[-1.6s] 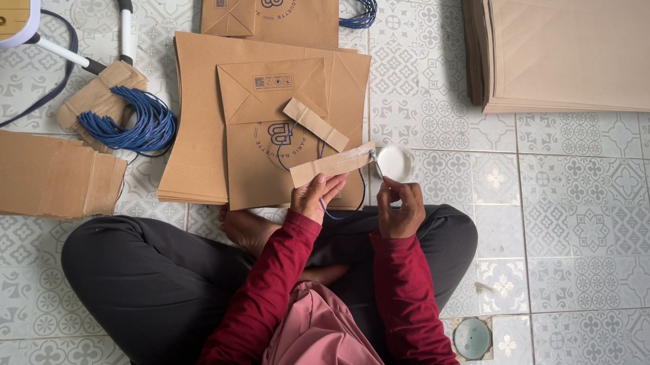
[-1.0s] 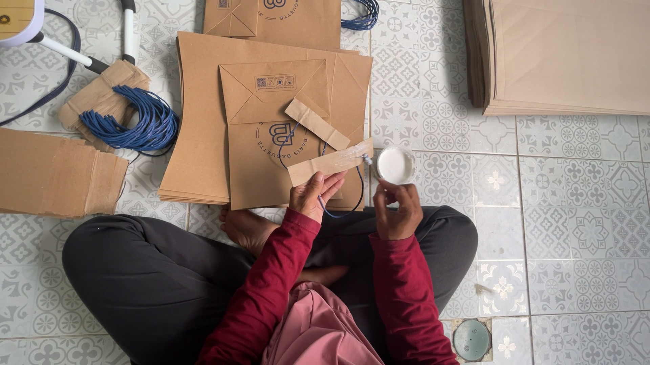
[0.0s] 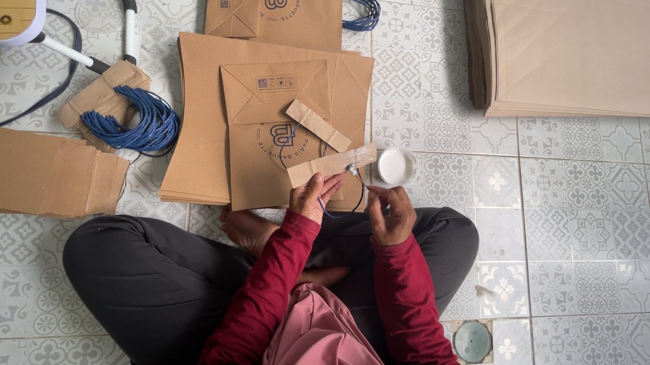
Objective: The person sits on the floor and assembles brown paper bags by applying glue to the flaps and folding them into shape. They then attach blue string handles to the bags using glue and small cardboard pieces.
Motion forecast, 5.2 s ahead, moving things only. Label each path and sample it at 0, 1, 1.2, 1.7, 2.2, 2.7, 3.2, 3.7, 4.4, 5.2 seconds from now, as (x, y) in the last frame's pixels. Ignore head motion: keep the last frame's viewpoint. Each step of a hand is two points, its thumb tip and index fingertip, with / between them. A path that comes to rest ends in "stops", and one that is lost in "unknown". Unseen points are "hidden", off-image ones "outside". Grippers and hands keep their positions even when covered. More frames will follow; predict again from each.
cardboard strip with blue string handle: (332, 164) (333, 164) (334, 165) (336, 166) (340, 167) (346, 168) (346, 168) (345, 167) stops
thin glue brush with blue tip: (365, 185) (381, 176) (373, 179) (387, 172) (362, 179) (343, 186) (351, 182) (369, 175) (365, 175) (359, 179)
left hand: (321, 175)/(331, 170) (322, 173)/(332, 168) (323, 173)/(334, 169) (326, 174)/(336, 173) (333, 178)/(342, 174) (338, 182)/(344, 170) stops
right hand: (374, 191)/(370, 187) (389, 186)/(387, 182) (381, 189)/(379, 185) (396, 183)/(393, 179) (371, 189)/(369, 185) (353, 194)/(350, 190) (357, 191)/(354, 187) (378, 185)/(374, 180) (377, 184)/(373, 180) (369, 186)/(365, 183)

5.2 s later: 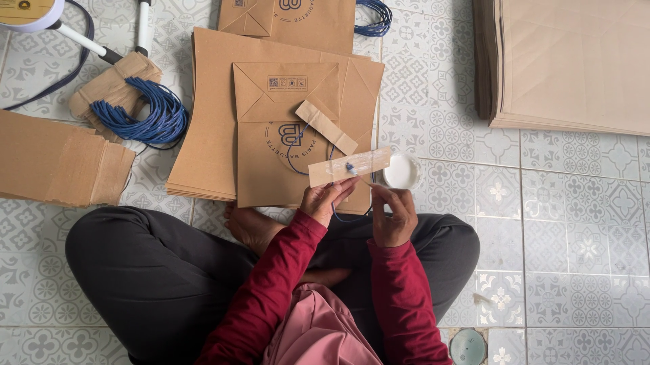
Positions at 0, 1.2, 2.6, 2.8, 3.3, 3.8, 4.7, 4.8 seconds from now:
cardboard strip with blue string handle: (349, 167) (352, 169) (360, 174) stops
thin glue brush with blue tip: (367, 181) (371, 183) (349, 188) (358, 186) (358, 187) (367, 184) (350, 185) (357, 183)
left hand: (343, 186)/(350, 174) (345, 186)/(353, 179) (351, 192)/(356, 179) stops
right hand: (376, 189)/(373, 186) (382, 187)/(380, 185) (364, 191)/(360, 190) (372, 189)/(368, 189) (370, 189)/(368, 191) (381, 188)/(378, 187) (365, 187)/(360, 187) (371, 187)/(368, 185)

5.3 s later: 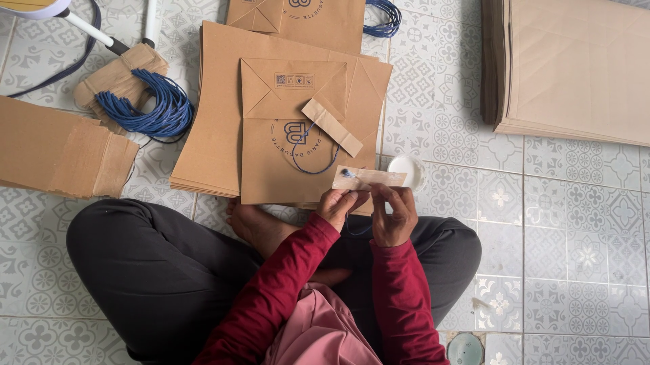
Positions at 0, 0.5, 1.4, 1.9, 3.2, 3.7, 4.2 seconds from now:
cardboard strip with blue string handle: (369, 179) (367, 179) (365, 180) (345, 167) (331, 175) (334, 174) (325, 181)
thin glue brush with blue tip: (363, 182) (366, 183) (355, 185) (414, 179) (422, 190) stops
left hand: (357, 193)/(365, 184) (358, 188)/(366, 177) (357, 188)/(365, 178) (338, 179)/(345, 168) (318, 183)/(322, 164) (315, 187)/(322, 162) (310, 188)/(313, 161)
right hand: (378, 187)/(374, 185) (377, 187)/(376, 185) (367, 189)/(366, 186) (423, 184)/(424, 182) (321, 181)/(293, 171) (311, 187)/(291, 183) (322, 191)/(293, 190)

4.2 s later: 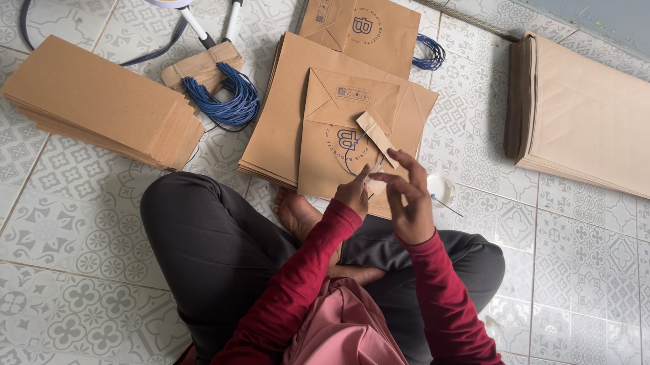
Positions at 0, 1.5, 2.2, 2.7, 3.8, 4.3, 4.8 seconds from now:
cardboard strip with blue string handle: (375, 184) (343, 157) (418, 186) (404, 223) (349, 202) (351, 192) (349, 194)
brown paper bag with blue logo: (348, 138) (348, 138) (348, 138) (348, 138) (356, 125) stops
left hand: (361, 188)/(366, 164) (331, 170)/(336, 168) (365, 206)/(369, 195) (332, 196)/(341, 174) (335, 173)/(335, 174) (337, 175)/(337, 177) (336, 180)/(334, 182)
right hand: (396, 184)/(372, 179) (391, 159)/(396, 158) (381, 201)/(389, 192) (409, 238)/(412, 237) (367, 219)/(369, 220) (367, 206)/(370, 209) (362, 204)/(366, 206)

